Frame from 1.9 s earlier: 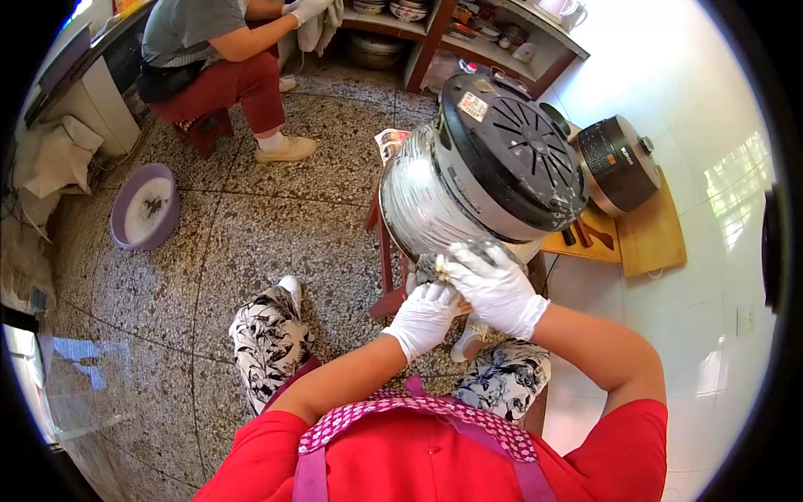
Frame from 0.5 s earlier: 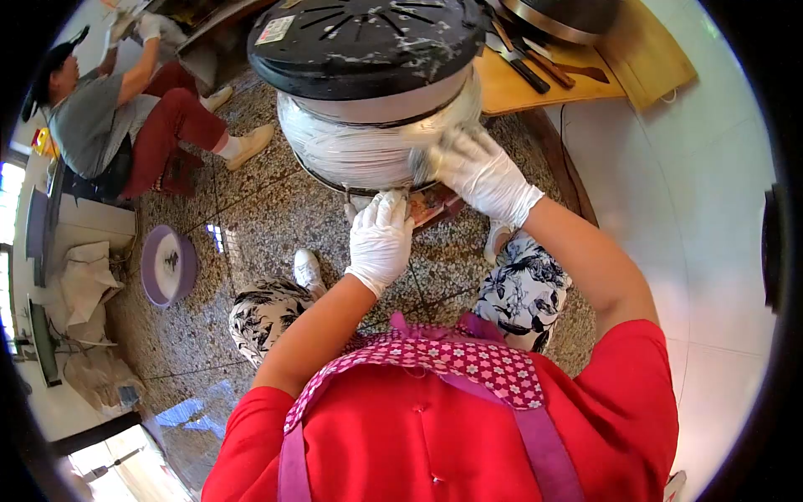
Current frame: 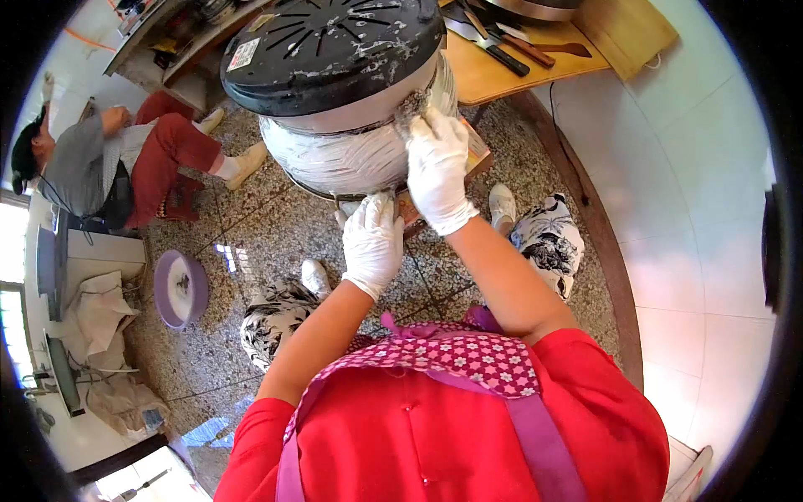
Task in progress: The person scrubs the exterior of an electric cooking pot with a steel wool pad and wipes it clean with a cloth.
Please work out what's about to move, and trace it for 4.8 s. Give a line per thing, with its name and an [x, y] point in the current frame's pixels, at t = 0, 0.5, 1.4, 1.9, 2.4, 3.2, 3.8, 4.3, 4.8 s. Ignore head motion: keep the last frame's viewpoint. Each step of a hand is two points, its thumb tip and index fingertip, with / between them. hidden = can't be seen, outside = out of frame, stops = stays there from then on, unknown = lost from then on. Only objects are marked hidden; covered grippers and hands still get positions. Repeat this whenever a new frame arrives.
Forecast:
steel electric cooking pot with black base: [345, 90] [340, 86] [355, 85] [350, 80] [336, 85] [317, 103] [331, 111] [365, 101] [366, 108]
steel wool pad: [410, 114] [445, 79] [438, 133] hidden hidden hidden [474, 100] [501, 192] [498, 218]
left hand: [397, 224]/[387, 200] [398, 223]/[389, 197] [397, 220]/[389, 196] [398, 222]/[392, 201] [397, 228]/[392, 206] [304, 207]/[303, 200] [268, 201]/[268, 187] [279, 125]/[283, 117] [261, 14]/outside
right hand: [406, 136]/[405, 123] [437, 104]/[434, 102] [418, 157]/[433, 133] [421, 26]/[411, 35] [376, 27]/[380, 36] [360, 45]/[369, 50] [459, 82]/[459, 83] [493, 152]/[490, 153] [488, 173]/[485, 172]

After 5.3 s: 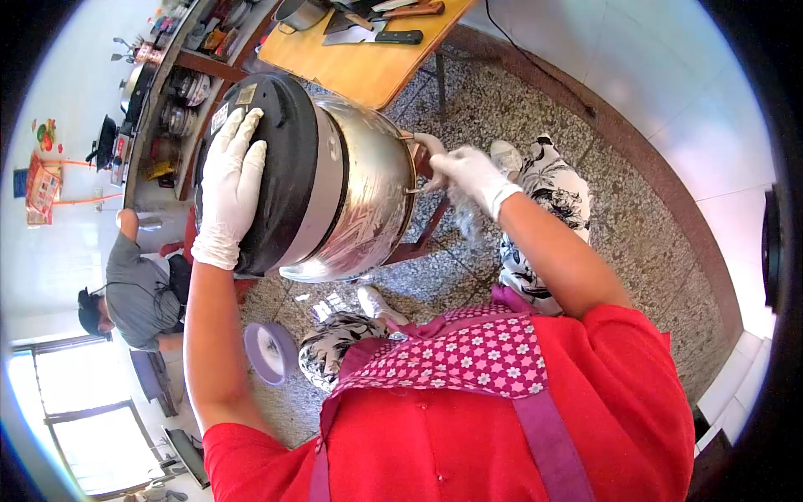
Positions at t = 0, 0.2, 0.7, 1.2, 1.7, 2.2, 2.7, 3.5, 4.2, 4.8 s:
steel wool pad: [465, 211] [462, 155] [346, 107] [365, 129] [374, 162] [363, 137] [355, 111] [363, 167] [364, 107] [370, 127]
right hand: [439, 157]/[446, 161] [456, 89]/[454, 97] [350, 110]/[346, 104] [369, 138]/[370, 137] [373, 173]/[357, 157] [361, 141]/[367, 146] [353, 115]/[362, 125] [362, 175]/[359, 176] [356, 106]/[368, 113] [365, 141]/[372, 146]

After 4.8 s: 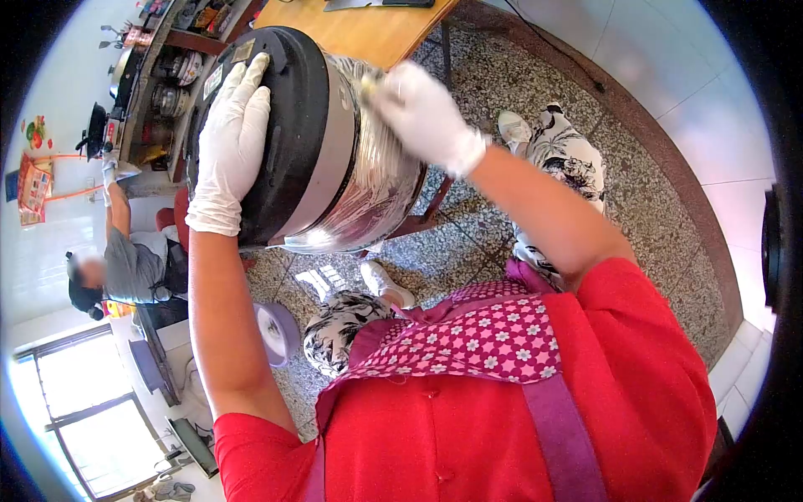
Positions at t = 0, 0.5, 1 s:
steel electric cooking pot with black base: [307, 142] [299, 147] [291, 152]
steel wool pad: [373, 88] [367, 120] [352, 159]
right hand: [368, 103]/[375, 109] [362, 140]/[362, 137] [353, 168]/[350, 167]

